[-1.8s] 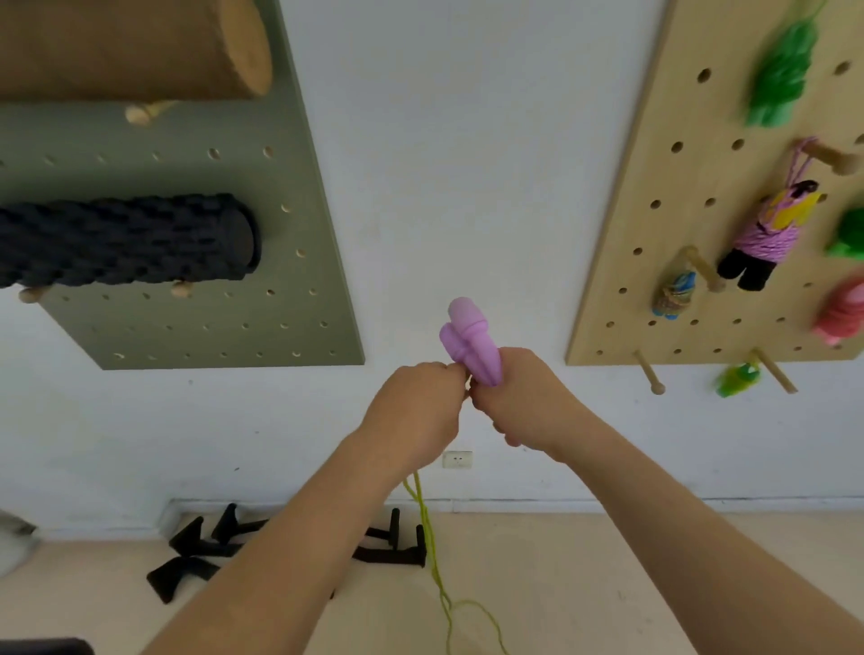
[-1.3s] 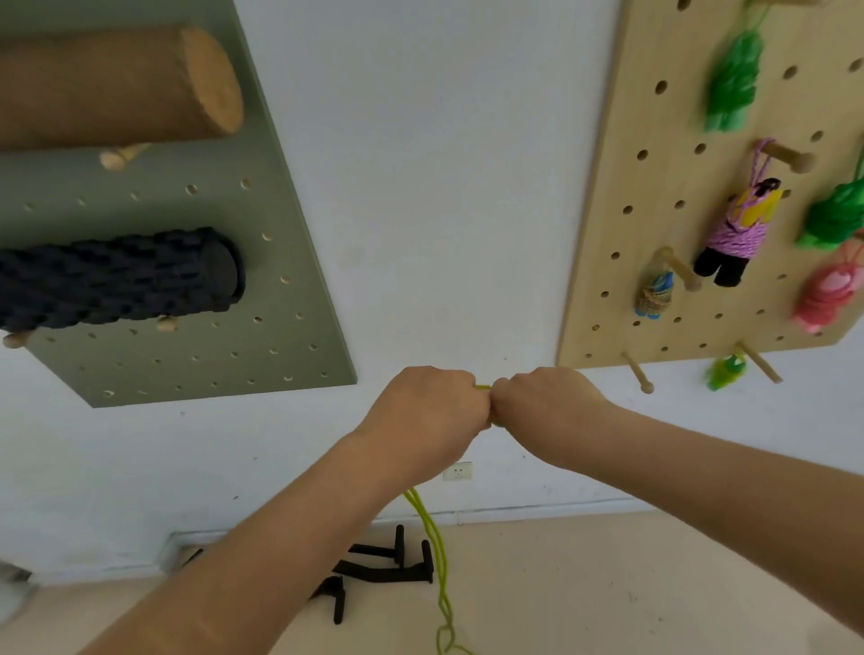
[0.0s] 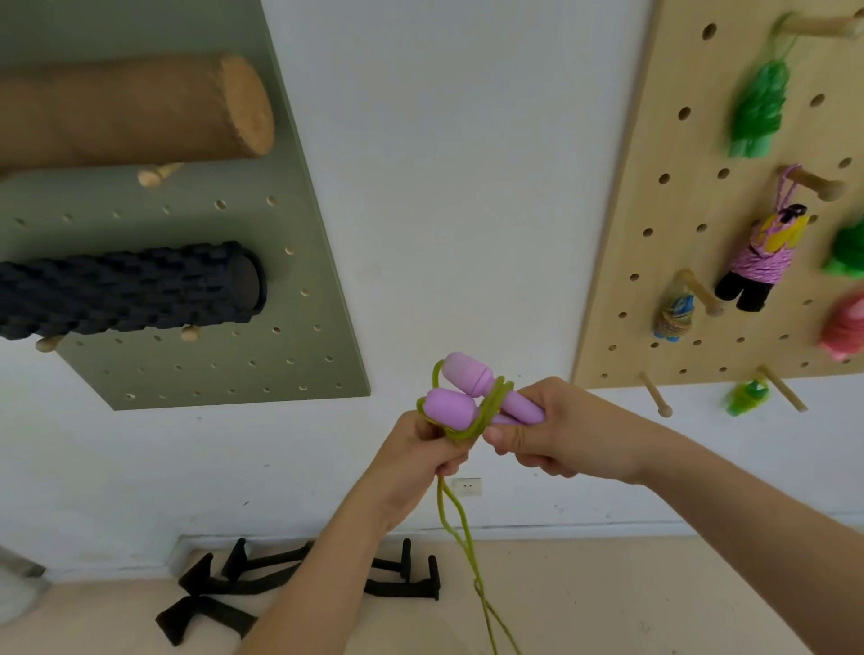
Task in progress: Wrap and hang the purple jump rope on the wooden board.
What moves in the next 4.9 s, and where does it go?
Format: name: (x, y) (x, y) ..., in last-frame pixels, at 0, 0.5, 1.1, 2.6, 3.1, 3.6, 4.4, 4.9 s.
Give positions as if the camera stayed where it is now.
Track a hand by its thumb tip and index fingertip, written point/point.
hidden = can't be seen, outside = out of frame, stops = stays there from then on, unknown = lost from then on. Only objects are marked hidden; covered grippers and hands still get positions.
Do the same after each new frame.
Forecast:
purple jump rope with green cord: (486, 402) (481, 381) (454, 452) (570, 347) (681, 383) (691, 314) (672, 309) (737, 351)
left hand: (474, 435)/(478, 437) (460, 417)/(456, 424) (433, 431)/(445, 428) (570, 431)/(563, 431) (690, 356)/(684, 340) (675, 319)/(688, 317) (637, 387)/(659, 366) (769, 308)/(757, 315)
right hand: (478, 434)/(511, 451) (492, 427)/(503, 417) (495, 440)/(503, 441) (599, 301)/(622, 336) (674, 316)/(725, 345) (738, 258)/(743, 294) (702, 262)/(708, 285) (737, 264)/(746, 309)

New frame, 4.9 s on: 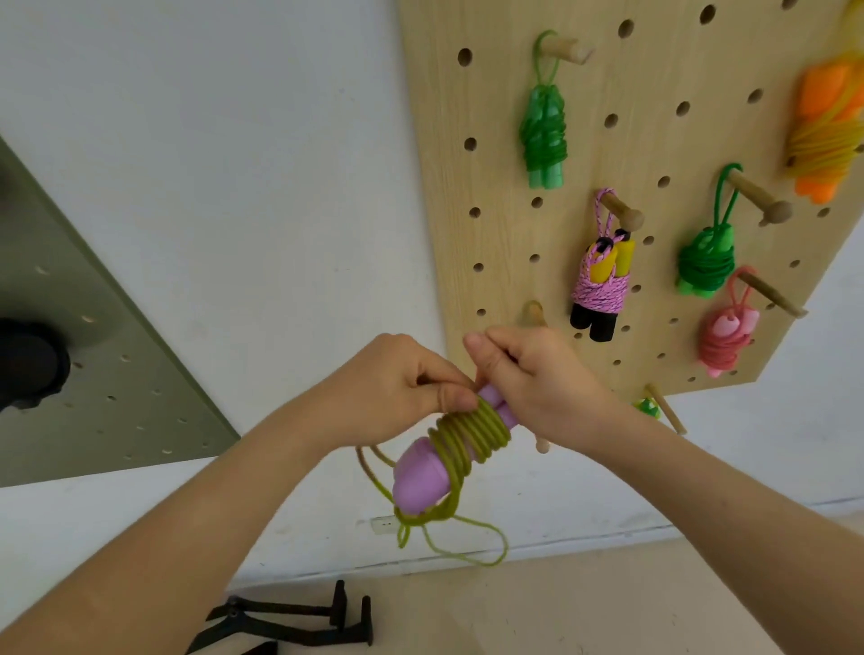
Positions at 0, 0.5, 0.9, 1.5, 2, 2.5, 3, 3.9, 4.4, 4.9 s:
purple jump rope with green cord: (462, 443) (452, 386) (442, 374) (474, 395) (456, 449) (464, 374) (452, 397) (514, 433) (503, 353) (502, 390)
left hand: (485, 393)/(492, 394) (458, 353)/(473, 358) (461, 396)/(487, 409) (480, 420)/(462, 412) (481, 415)/(469, 402) (476, 368)/(474, 372) (466, 472)/(462, 455) (509, 374)/(499, 412) (494, 381)/(511, 402) (496, 428)/(489, 437)
right hand: (465, 337)/(487, 385) (484, 301)/(484, 347) (479, 344)/(469, 350) (467, 381)/(470, 383) (477, 398)/(477, 398) (507, 337)/(491, 340) (475, 381)/(488, 374) (566, 382)/(541, 372) (545, 353)/(534, 346) (547, 378)/(534, 370)

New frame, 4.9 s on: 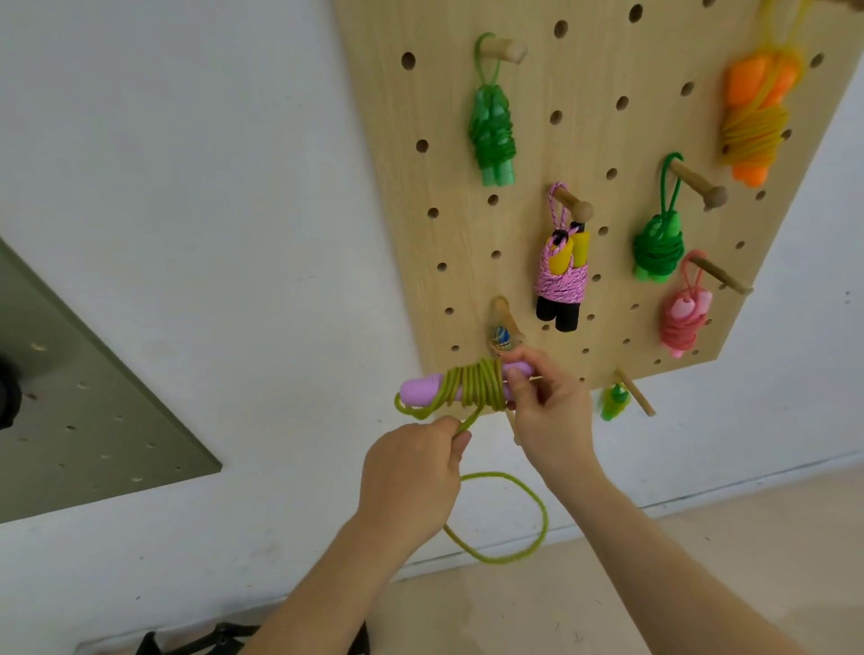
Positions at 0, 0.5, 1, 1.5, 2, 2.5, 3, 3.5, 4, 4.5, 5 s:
purple jump rope with green cord: (468, 385) (475, 418) (494, 435) (500, 404) (497, 428) (504, 431) (498, 416) (505, 437) (520, 415) (481, 427) (474, 460)
left hand: (465, 423)/(459, 433) (461, 394)/(458, 408) (481, 395)/(495, 436) (515, 444)/(476, 414) (491, 440)/(493, 415) (500, 434)/(489, 393) (502, 434)/(474, 422) (510, 452)/(496, 429) (505, 418)/(496, 415) (492, 437)/(472, 405) (470, 471)/(487, 438)
right hand: (512, 371)/(498, 363) (512, 388)/(493, 392) (518, 374)/(506, 377) (480, 368)/(486, 358) (484, 386)/(497, 389) (523, 386)/(524, 387) (479, 422)/(495, 346) (470, 396)/(483, 369) (533, 367)/(496, 321) (495, 439)/(465, 338) (453, 507)/(470, 460)

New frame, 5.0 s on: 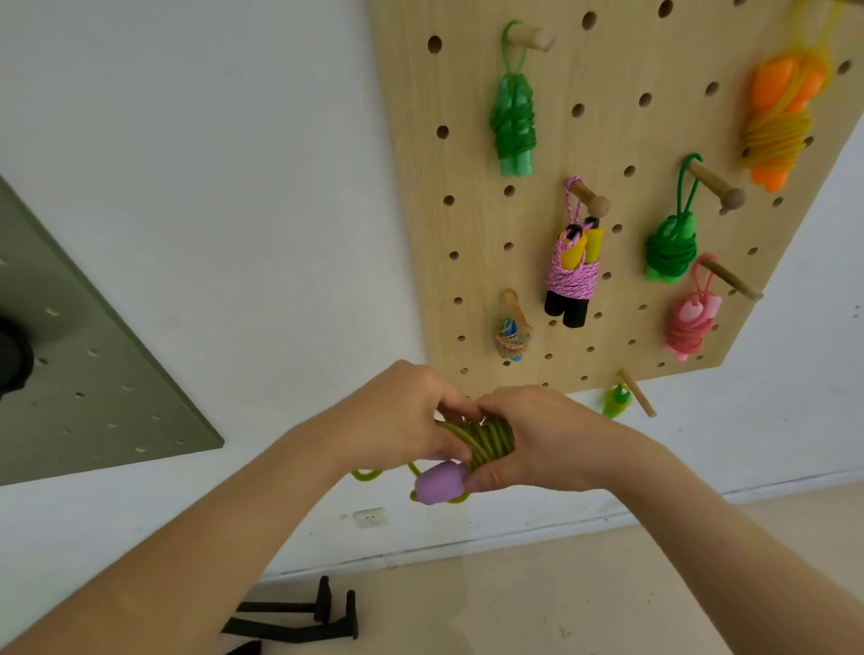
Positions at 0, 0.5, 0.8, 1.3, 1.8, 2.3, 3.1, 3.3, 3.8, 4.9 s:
purple jump rope with green cord: (478, 443) (488, 428) (489, 418) (521, 424) (481, 434) (467, 431) (482, 419) (484, 429) (488, 498) (473, 503)
left hand: (474, 453)/(492, 422) (467, 394)/(475, 401) (459, 379)/(476, 374) (484, 440)/(493, 370) (460, 408)/(463, 388) (438, 404)/(438, 409) (439, 400)/(452, 404) (438, 402)/(441, 432) (466, 444)/(451, 455) (456, 412)/(465, 420)
right hand: (456, 487)/(474, 443) (475, 457)/(465, 406) (490, 425)/(462, 365) (509, 389)/(452, 385) (489, 423)/(455, 387) (472, 430)/(453, 378) (472, 433)/(469, 377) (473, 442)/(476, 385) (478, 468)/(473, 406) (489, 411)/(466, 417)

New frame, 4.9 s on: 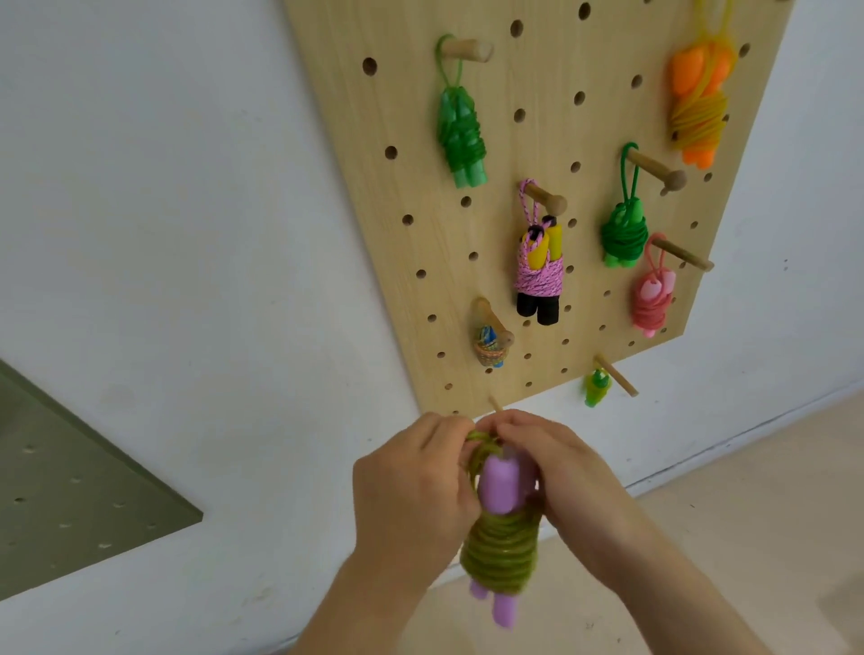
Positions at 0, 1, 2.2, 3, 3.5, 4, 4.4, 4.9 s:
purple jump rope with green cord: (502, 533) (500, 525) (527, 452) (522, 451) (517, 436) (506, 412) stops
left hand: (465, 440)/(474, 446) (463, 450)/(467, 473) (503, 441)/(512, 436) (510, 436)/(510, 428) (497, 432)/(499, 420) (492, 398)/(497, 406) (519, 411)/(506, 406) (507, 429)/(515, 419)
right hand: (496, 431)/(476, 444) (470, 464)/(472, 473) (526, 446)/(514, 427) (529, 445)/(512, 445) (520, 427)/(511, 424) (508, 408)/(520, 409) (517, 417)/(520, 413) (513, 435)/(507, 437)

